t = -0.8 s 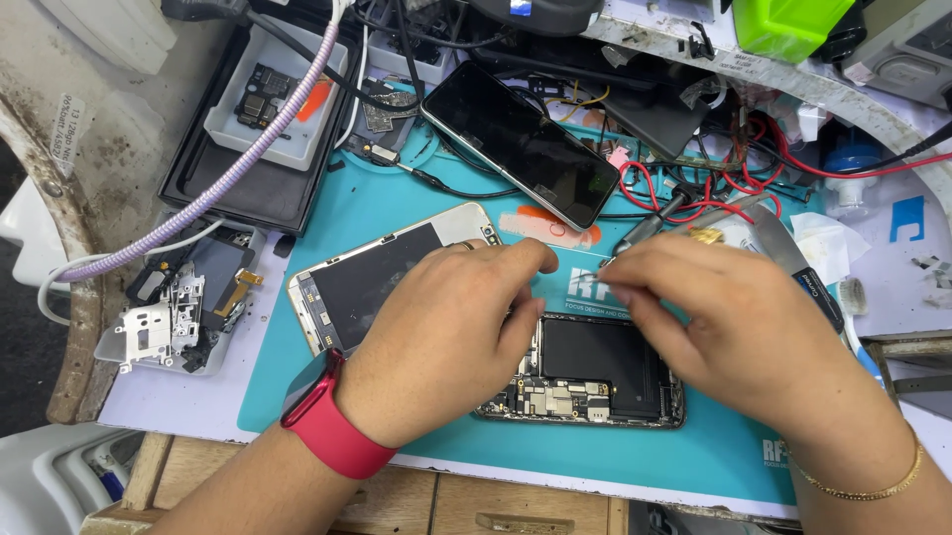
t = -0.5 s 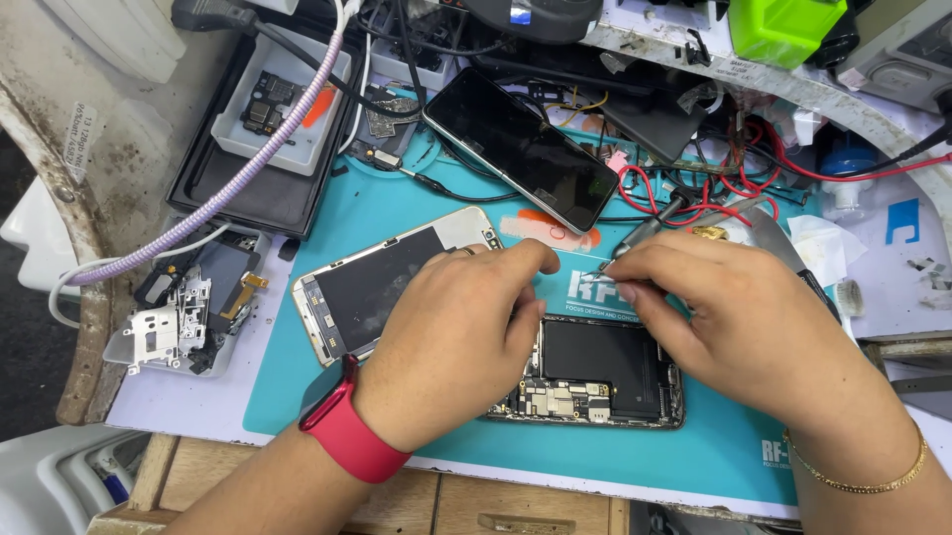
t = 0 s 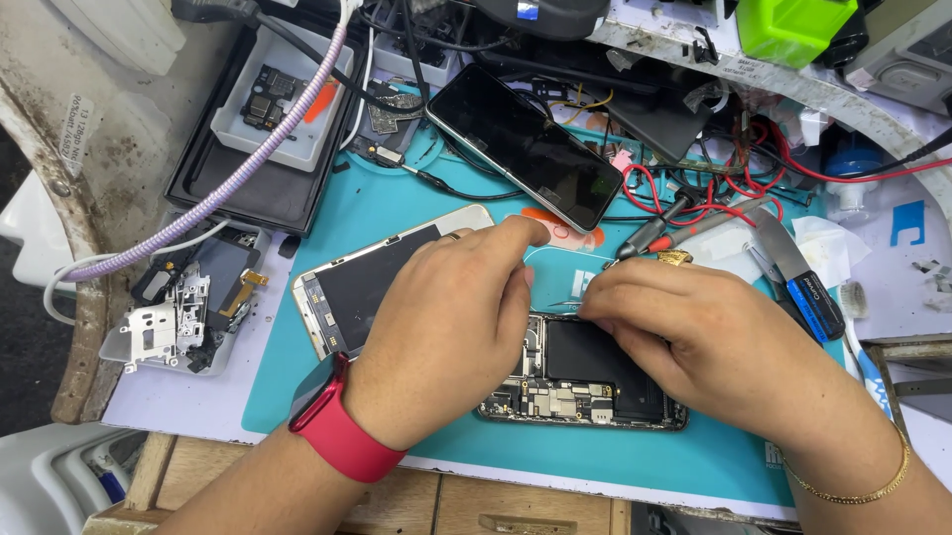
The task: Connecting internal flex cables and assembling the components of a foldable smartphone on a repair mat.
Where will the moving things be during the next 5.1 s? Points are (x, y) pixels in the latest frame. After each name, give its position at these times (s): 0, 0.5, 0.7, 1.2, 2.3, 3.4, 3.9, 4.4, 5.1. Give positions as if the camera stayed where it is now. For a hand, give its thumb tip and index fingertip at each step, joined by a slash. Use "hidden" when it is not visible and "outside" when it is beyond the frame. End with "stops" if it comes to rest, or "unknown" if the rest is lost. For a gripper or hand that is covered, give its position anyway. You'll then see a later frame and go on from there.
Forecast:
metal tweezers: (574, 303) (596, 305) (583, 305) (596, 308) (589, 306) (585, 305) (575, 305) (600, 305) (658, 267)
left hand: (511, 275)/(542, 250) (533, 303)/(545, 277) (533, 302)/(544, 278) (535, 303)/(545, 278) (534, 303)/(546, 277) (534, 303)/(544, 279) (533, 305)/(545, 279) (523, 292)/(543, 278) (553, 434)/(592, 311)
right hand: (606, 320)/(584, 315) (623, 321)/(607, 319) (615, 322)/(598, 322) (626, 327)/(611, 324) (620, 326)/(601, 324) (613, 321)/(598, 319) (608, 327)/(586, 326) (628, 326)/(609, 322) (665, 279)/(650, 261)

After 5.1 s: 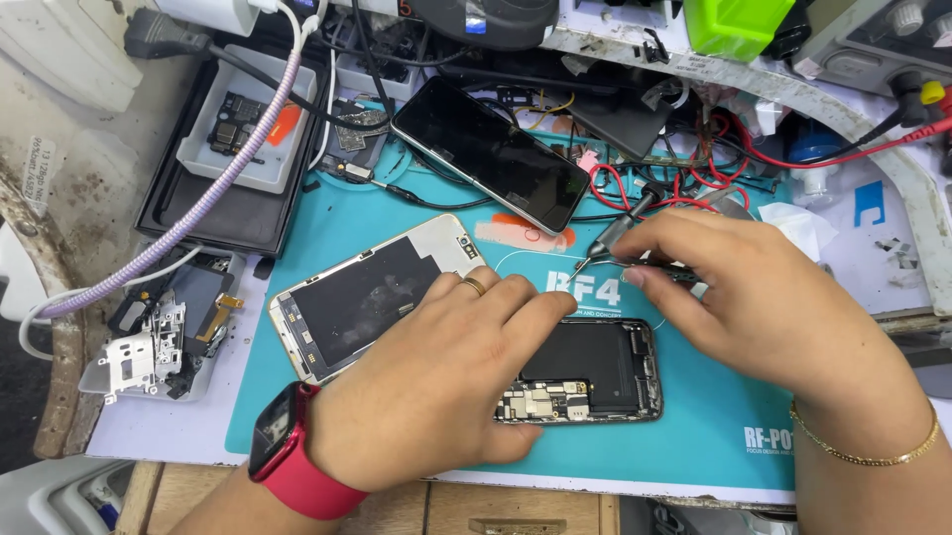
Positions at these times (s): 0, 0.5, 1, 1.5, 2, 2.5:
metal tweezers: (632, 263) (624, 295) (632, 300) stops
wooden drawer: hidden hidden (810, 507) outside stops
left hand: (535, 434)/(564, 311) (547, 405)/(547, 303) (503, 305)/(518, 289) (508, 301)/(515, 286) (503, 297)/(494, 296) (537, 313)/(532, 285)
right hand: (634, 275)/(620, 258) (678, 307)/(669, 286) outside/(756, 508) outside outside/(716, 515) outside/(901, 523)

